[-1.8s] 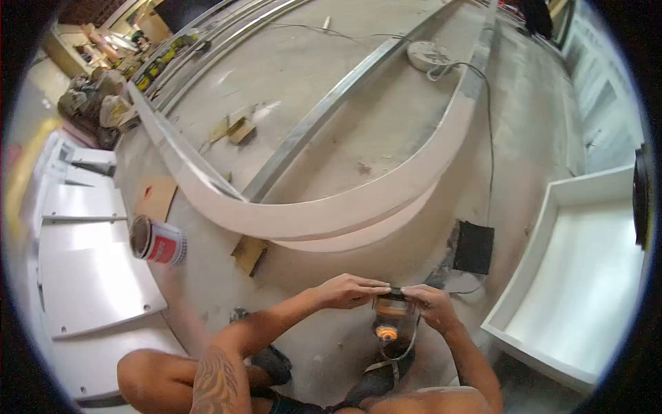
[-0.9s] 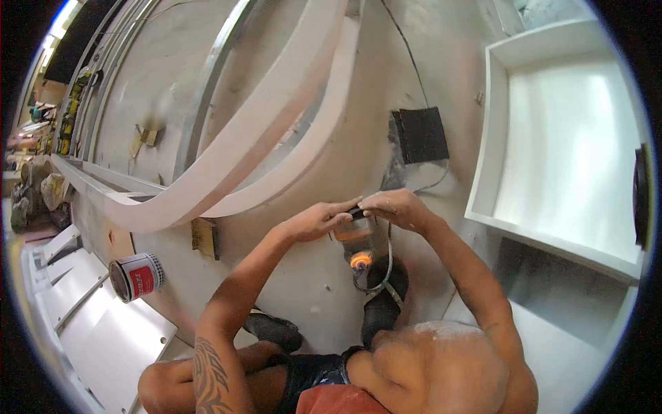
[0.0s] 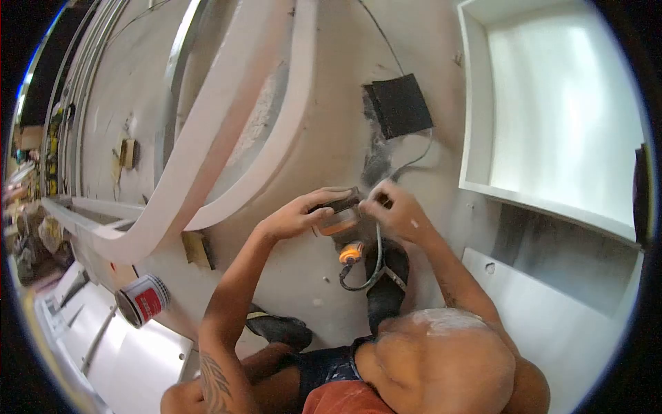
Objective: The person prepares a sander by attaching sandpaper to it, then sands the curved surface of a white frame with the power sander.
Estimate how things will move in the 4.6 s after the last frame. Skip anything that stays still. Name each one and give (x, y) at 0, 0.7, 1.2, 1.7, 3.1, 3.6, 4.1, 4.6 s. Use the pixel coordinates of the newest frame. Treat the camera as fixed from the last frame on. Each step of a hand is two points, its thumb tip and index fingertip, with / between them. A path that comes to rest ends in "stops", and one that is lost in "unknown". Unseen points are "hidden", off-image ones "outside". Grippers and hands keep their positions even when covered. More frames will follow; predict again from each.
grey and orange power sander: (340, 221) (349, 221) (351, 224) (350, 223) (348, 228) (370, 173) (440, 0) (358, 56)
left hand: (332, 212)/(347, 190) (346, 198)/(349, 183) (349, 202)/(353, 184) (349, 202)/(353, 183) (347, 210)/(347, 187) (371, 221)/(349, 153) (250, 88)/(226, 2) (229, 143)/(206, 114)
right hand: (363, 201)/(371, 195) (360, 216)/(369, 209) (364, 213)/(371, 210) (363, 211)/(369, 215) (359, 240)/(365, 224) (421, 170)/(377, 170) outside (390, 45)/(388, 52)

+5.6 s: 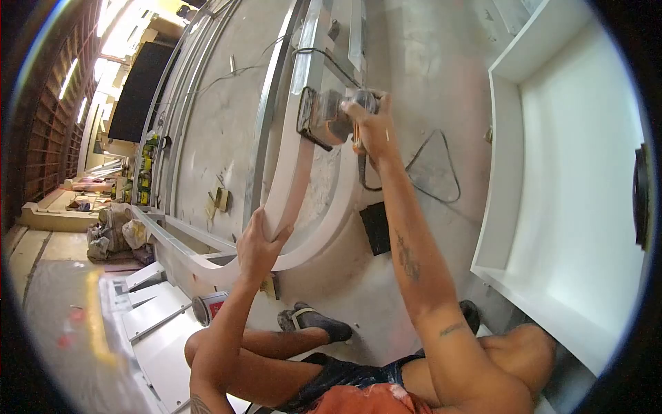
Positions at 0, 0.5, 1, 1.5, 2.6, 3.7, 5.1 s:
grey and orange power sander: (332, 117) (331, 129) (328, 130) (322, 127) (330, 100) (335, 113) (335, 113)
right hand: (346, 105)/(367, 102) (345, 119)/(364, 114) (340, 124)/(363, 105) (336, 120)/(353, 97) (342, 83)/(363, 68) (346, 94)/(364, 81) (347, 94)/(365, 80)

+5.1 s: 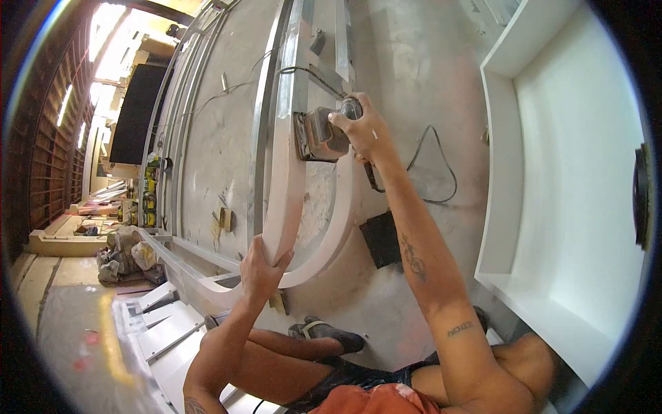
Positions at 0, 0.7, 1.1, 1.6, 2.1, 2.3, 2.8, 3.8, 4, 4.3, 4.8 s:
grey and orange power sander: (323, 135) (318, 143) (318, 139) (311, 121) (313, 142) (317, 142) (318, 142) (310, 137) (315, 157) (316, 174) (309, 141)
right hand: (332, 114)/(351, 96) (330, 124)/(348, 107) (330, 124)/(348, 107) (323, 105)/(340, 89) (329, 139)/(335, 109) (332, 139)/(336, 109) (331, 139)/(334, 111) (324, 137)/(328, 104) (330, 160)/(337, 128) (328, 178)/(340, 147) (323, 123)/(341, 109)

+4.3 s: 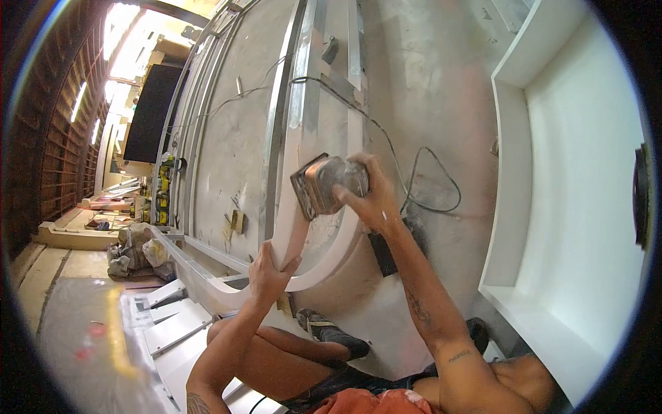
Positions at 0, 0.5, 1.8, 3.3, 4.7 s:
grey and orange power sander: (325, 184) (318, 152) (310, 207) (326, 172) (321, 171)
right hand: (337, 189)/(349, 158) (332, 135)/(351, 120) (319, 201)/(337, 178) (340, 156)/(352, 142) (337, 152)/(351, 137)

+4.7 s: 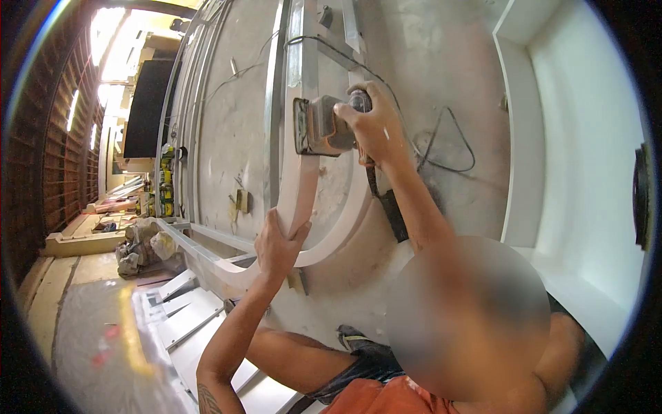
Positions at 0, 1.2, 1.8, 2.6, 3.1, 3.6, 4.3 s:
grey and orange power sander: (325, 125) (313, 212) (313, 208) (326, 161) (304, 222) (310, 221) (313, 206)
left hand: (306, 222)/(278, 211) (288, 253)/(266, 224) (281, 268)/(259, 246) stops
right hand: (340, 102)/(353, 89) (330, 206)/(347, 188) (332, 203)/(350, 185) (340, 144)/(357, 126) (320, 220)/(337, 201) (328, 220)/(342, 204) (329, 203)/(345, 183)

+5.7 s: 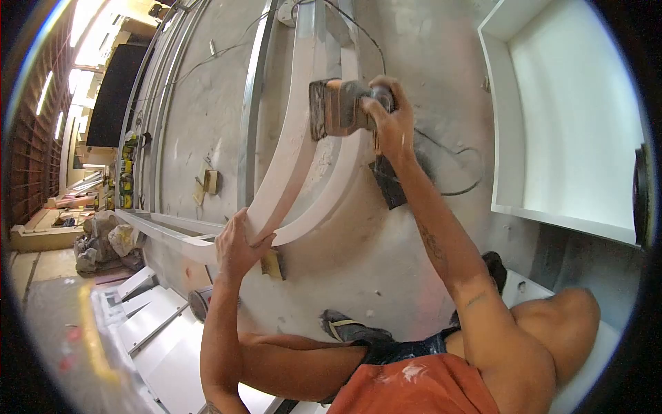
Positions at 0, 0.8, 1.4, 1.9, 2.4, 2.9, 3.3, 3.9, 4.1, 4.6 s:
grey and orange power sander: (342, 108) (322, 162) (312, 181) (335, 109) (342, 106) (342, 88) (341, 109) (338, 121) (340, 94) (346, 83)
right hand: (366, 99)/(371, 86) (344, 163)/(357, 146) (332, 188)/(346, 172) (359, 95)/(369, 81) (363, 86)/(371, 77) (363, 63)/(369, 58) (365, 91)/(372, 86) (361, 107)/(371, 99) (363, 73)/(369, 66) (364, 57)/(367, 58)

